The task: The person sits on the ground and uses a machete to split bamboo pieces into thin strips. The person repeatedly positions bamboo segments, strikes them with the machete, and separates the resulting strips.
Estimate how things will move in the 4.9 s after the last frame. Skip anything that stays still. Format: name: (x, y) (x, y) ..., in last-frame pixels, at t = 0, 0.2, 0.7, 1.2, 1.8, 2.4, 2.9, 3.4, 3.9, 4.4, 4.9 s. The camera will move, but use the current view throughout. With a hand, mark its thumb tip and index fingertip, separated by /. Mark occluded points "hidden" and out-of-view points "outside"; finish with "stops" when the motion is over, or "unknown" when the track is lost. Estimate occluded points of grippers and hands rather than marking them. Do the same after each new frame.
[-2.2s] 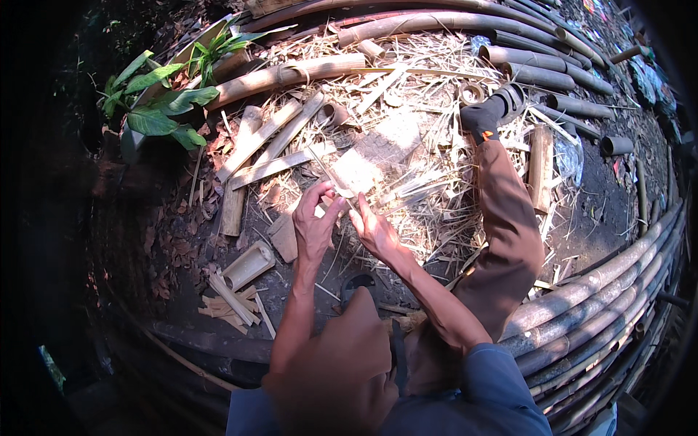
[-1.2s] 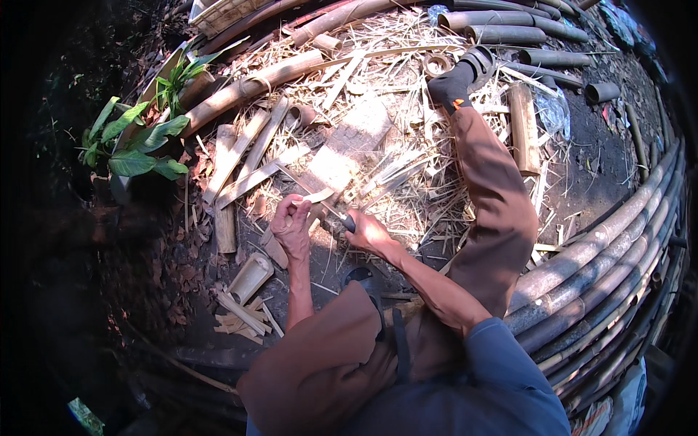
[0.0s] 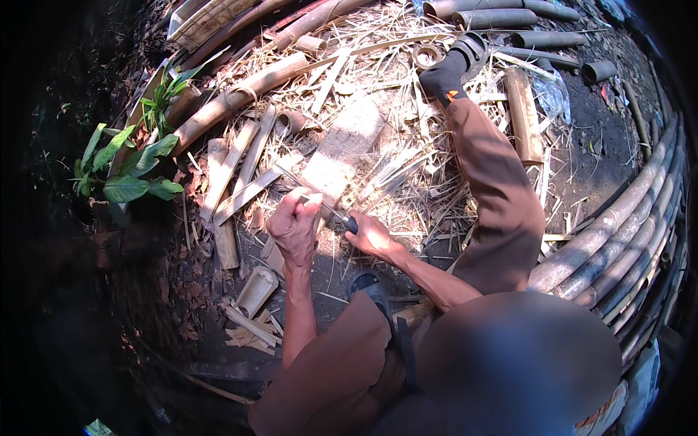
machete: (321, 203) (327, 200) (332, 205) (359, 223) (309, 221) (331, 218) (337, 210) (336, 219) (338, 217) (353, 207) (355, 209)
thin bamboo strip: (310, 197) (309, 192) (301, 192) (276, 200) (287, 211) (287, 210) (285, 202) (287, 215) (293, 214) (237, 313) hidden
left hand: (313, 201)/(306, 193) (304, 196)/(295, 184) (299, 188)/(292, 188) (244, 204)/(248, 220) (256, 216)/(272, 219) (260, 214)/(272, 218) (244, 208)/(258, 205) (260, 218)/(272, 216) (272, 214)/(283, 213) (255, 323)/(244, 318) (299, 222)/(288, 203)
right hand: (348, 235)/(350, 222) (352, 232)/(352, 222) (354, 231)/(358, 223) (375, 259)/(385, 257) (334, 253)/(345, 249) (349, 244)/(356, 239) (359, 234)/(364, 247) (350, 246)/(360, 250) (363, 240)/(371, 243) (375, 234)/(380, 240) (374, 236)/(383, 246)

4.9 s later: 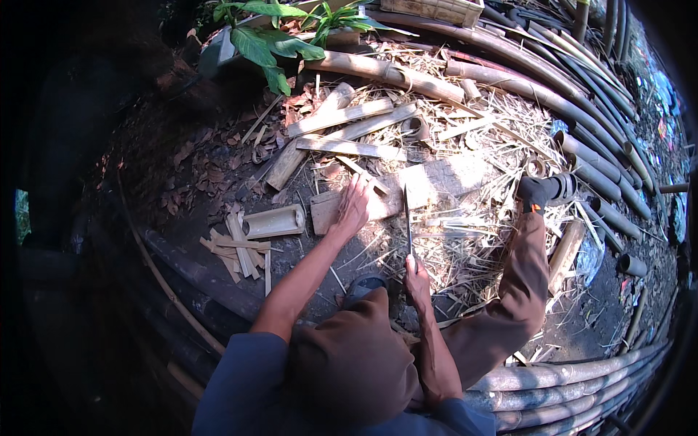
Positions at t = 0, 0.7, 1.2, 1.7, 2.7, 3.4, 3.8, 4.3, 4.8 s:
machete: (409, 227) (400, 226) (376, 213) (404, 217) (370, 212) (388, 216) (404, 223) (411, 220) (415, 220)
thin bamboo strip: (362, 174) (371, 185) (371, 185) (380, 177) (373, 192) (380, 191) (365, 196) (232, 237) (237, 247)
long pale bamboo strip: (267, 272) (267, 272) (267, 272) (267, 272) (267, 272) (267, 272) (267, 272) (267, 272) (275, 302)
left hand: (361, 201)/(368, 181) (354, 178)/(353, 175) (354, 175)/(357, 178) (384, 191)/(387, 190) (355, 186)/(358, 189) (363, 182)/(367, 188) (351, 193)/(354, 188) (259, 259)/(238, 249) (279, 289)/(275, 290)
right hand: (408, 257)/(406, 269) (399, 259)/(399, 266) (384, 249)/(390, 251) (403, 254)/(402, 261) (386, 251)/(391, 253) (398, 250)/(401, 259) (406, 247)/(406, 255) (414, 250)/(414, 261) (414, 252)/(412, 261)

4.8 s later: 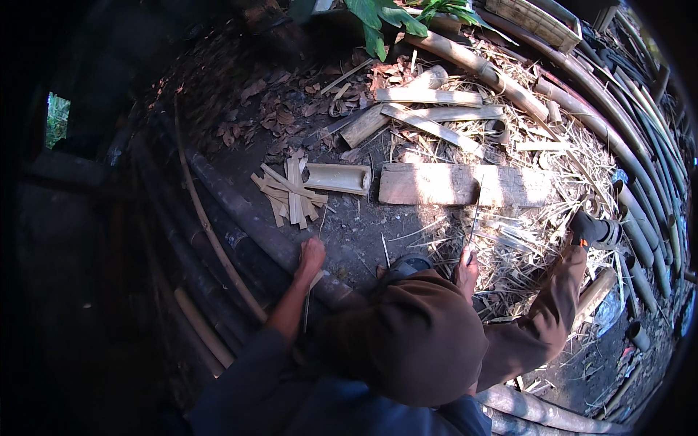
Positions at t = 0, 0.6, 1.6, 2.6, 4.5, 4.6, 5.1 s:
machete: (476, 218) (507, 238) (469, 230) (482, 246) (481, 236) (500, 219) (484, 211)
long pale bamboo strip: (314, 256) (340, 228) stops
half-round bamboo segment: (337, 179) (327, 176) (457, 119) (481, 147) (489, 151) (489, 152) (496, 149)
left hand: (321, 244)/(317, 244) (361, 160)/(352, 167) (439, 99)/(452, 103) (470, 139)/(462, 106) (523, 133)/(517, 135) (525, 130)/(517, 131) (528, 129)/(521, 128)
right hand: (466, 248)/(460, 256) (490, 264)/(477, 270) (459, 256)/(452, 272) (461, 283)/(469, 283) (468, 279)/(473, 280) (480, 269)/(489, 264) (486, 245)/(495, 251)

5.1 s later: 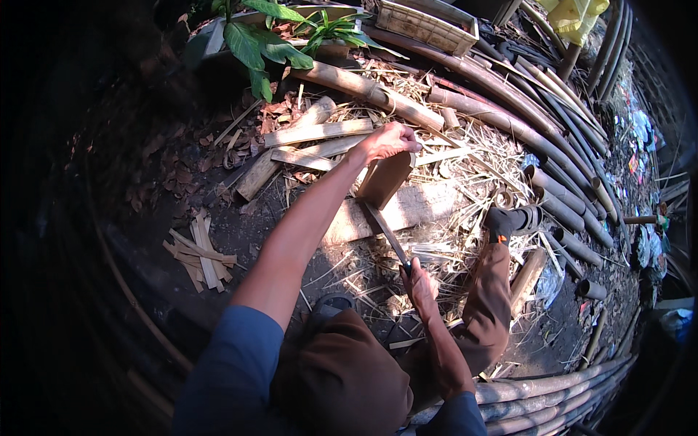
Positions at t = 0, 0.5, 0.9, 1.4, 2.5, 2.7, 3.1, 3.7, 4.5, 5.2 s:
machete: (389, 237) (393, 245) (377, 242) (377, 248) (430, 240) (420, 239) (404, 185) (387, 181) (379, 183) (379, 178)
half-round bamboo segment: (387, 177) (368, 171) (355, 174) (396, 180) (383, 145) (366, 170) (381, 190) (378, 197) (380, 199) (379, 188)
left hand: (419, 149)/(411, 149) (351, 127)/(356, 128) (338, 138)/(342, 135) (377, 185)/(376, 168) (378, 167)/(380, 165) (372, 170)/(368, 164) (378, 212)/(377, 201) (375, 218)/(377, 206) (377, 224)/(376, 209) (376, 219)/(372, 202)
right hand: (399, 268)/(410, 271) (371, 281)/(378, 276) (380, 283)/(375, 293) (377, 276)/(382, 284) (420, 274)/(412, 286) (409, 274)/(401, 285) (403, 245)/(395, 243) (393, 235)/(388, 237) (378, 236)/(382, 237) (390, 227)/(392, 234)

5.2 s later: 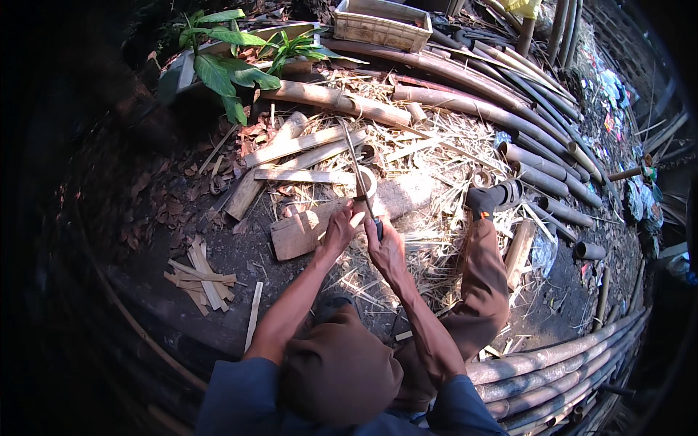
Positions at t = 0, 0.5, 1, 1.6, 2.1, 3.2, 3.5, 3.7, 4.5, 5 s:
machete: (360, 177) (361, 177) (363, 181) (365, 174) (395, 165) (378, 210) (400, 187) (398, 225) (330, 262) (337, 249)
half-round bamboo segment: (363, 187) (361, 187) (363, 192) (364, 186) (391, 180) (407, 187) (431, 177) stops
narrow bamboo slat: hidden hidden hidden hidden hidden (346, 225) (340, 215) (342, 181) (360, 222) (365, 229)
left hand: (366, 218)/(360, 202) (361, 218)/(355, 198) (358, 219)/(352, 208) (357, 220)/(348, 196) (392, 199)/(390, 193) (344, 219)/(339, 218) (337, 214)/(332, 214) (347, 206)/(347, 210) (349, 225)/(357, 221) (350, 234)/(360, 229)
right hand: (377, 220)/(381, 226) (374, 218)/(379, 232) (373, 224)/(381, 234) (370, 219)/(378, 232) (416, 211)/(422, 208) (390, 247)/(397, 243) (398, 226)/(404, 226) (399, 267)/(407, 259) (367, 293)/(379, 285) (368, 280)/(381, 274)

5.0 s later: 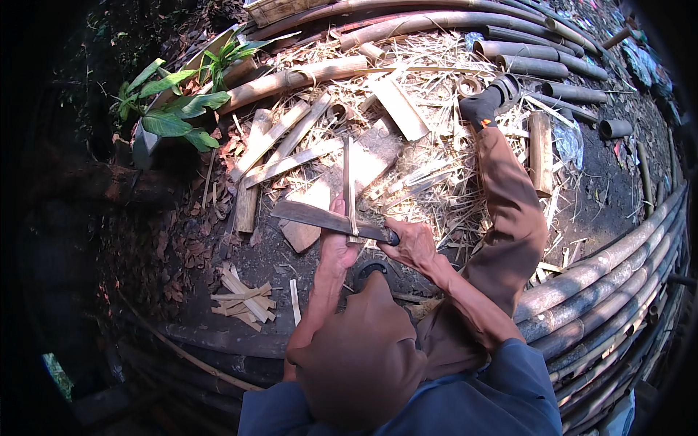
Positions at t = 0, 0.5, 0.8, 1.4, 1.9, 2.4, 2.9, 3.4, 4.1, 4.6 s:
machete: (333, 222) (405, 141) (344, 197) (336, 199) (334, 177) (356, 170) (397, 144) (397, 142) (381, 202) (384, 203)
narrow bamboo slat: (350, 190) (348, 219) (336, 200) (332, 212) (351, 234) (320, 213) (342, 241) (336, 245) (320, 180) (321, 173)
left hand: (336, 202)/(347, 192) (332, 229)/(349, 224) (331, 211)/(351, 212) (335, 242)/(334, 227) (348, 258)/(354, 252) (322, 215)/(331, 208) (332, 242)/(345, 230) (343, 266)/(335, 236) (318, 181)/(316, 174) (324, 160)/(317, 158)
right hand: (377, 240)/(389, 228) (418, 186)/(425, 189) (390, 220)/(398, 214) (388, 216)/(395, 214) (389, 201)/(396, 192) (374, 215)/(381, 213) (412, 185)/(416, 183) (415, 185)/(421, 186) (389, 233)/(397, 215) (395, 234)/(395, 210)

